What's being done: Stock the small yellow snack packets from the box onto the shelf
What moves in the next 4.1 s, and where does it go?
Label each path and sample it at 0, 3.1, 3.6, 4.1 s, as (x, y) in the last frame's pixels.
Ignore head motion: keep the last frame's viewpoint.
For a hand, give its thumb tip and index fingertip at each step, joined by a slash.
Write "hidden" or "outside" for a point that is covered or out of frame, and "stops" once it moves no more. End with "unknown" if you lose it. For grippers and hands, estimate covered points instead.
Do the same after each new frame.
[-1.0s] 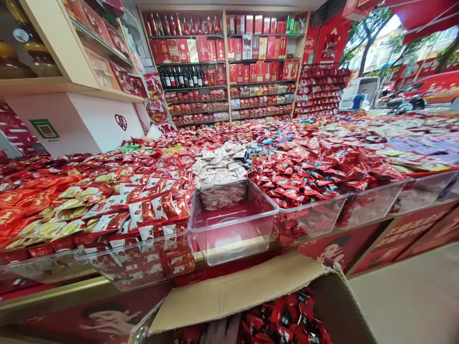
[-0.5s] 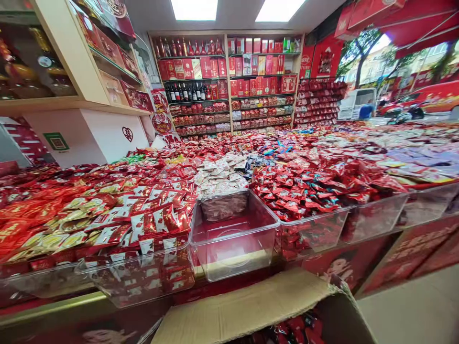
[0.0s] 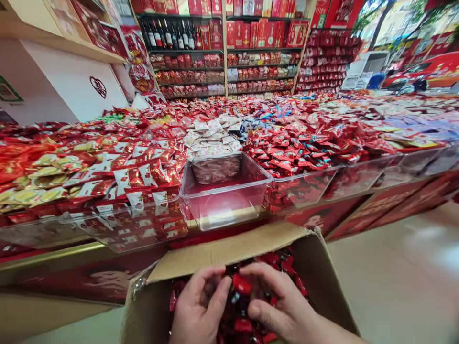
red and black candy packet: (240, 289) (232, 300) (210, 287) (159, 320)
right hand: (245, 303)/(240, 281) (251, 305)/(239, 259) (230, 284)/(232, 285) (198, 299)/(200, 302)

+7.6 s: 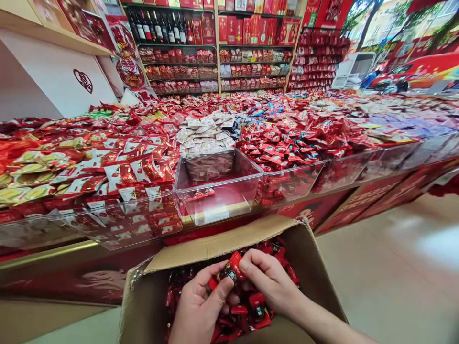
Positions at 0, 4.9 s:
red and black candy packet: (232, 269) (212, 188)
left hand: (233, 279)/(231, 264) (232, 260)/(241, 258)
right hand: (240, 264)/(245, 282) (234, 257)/(234, 271)

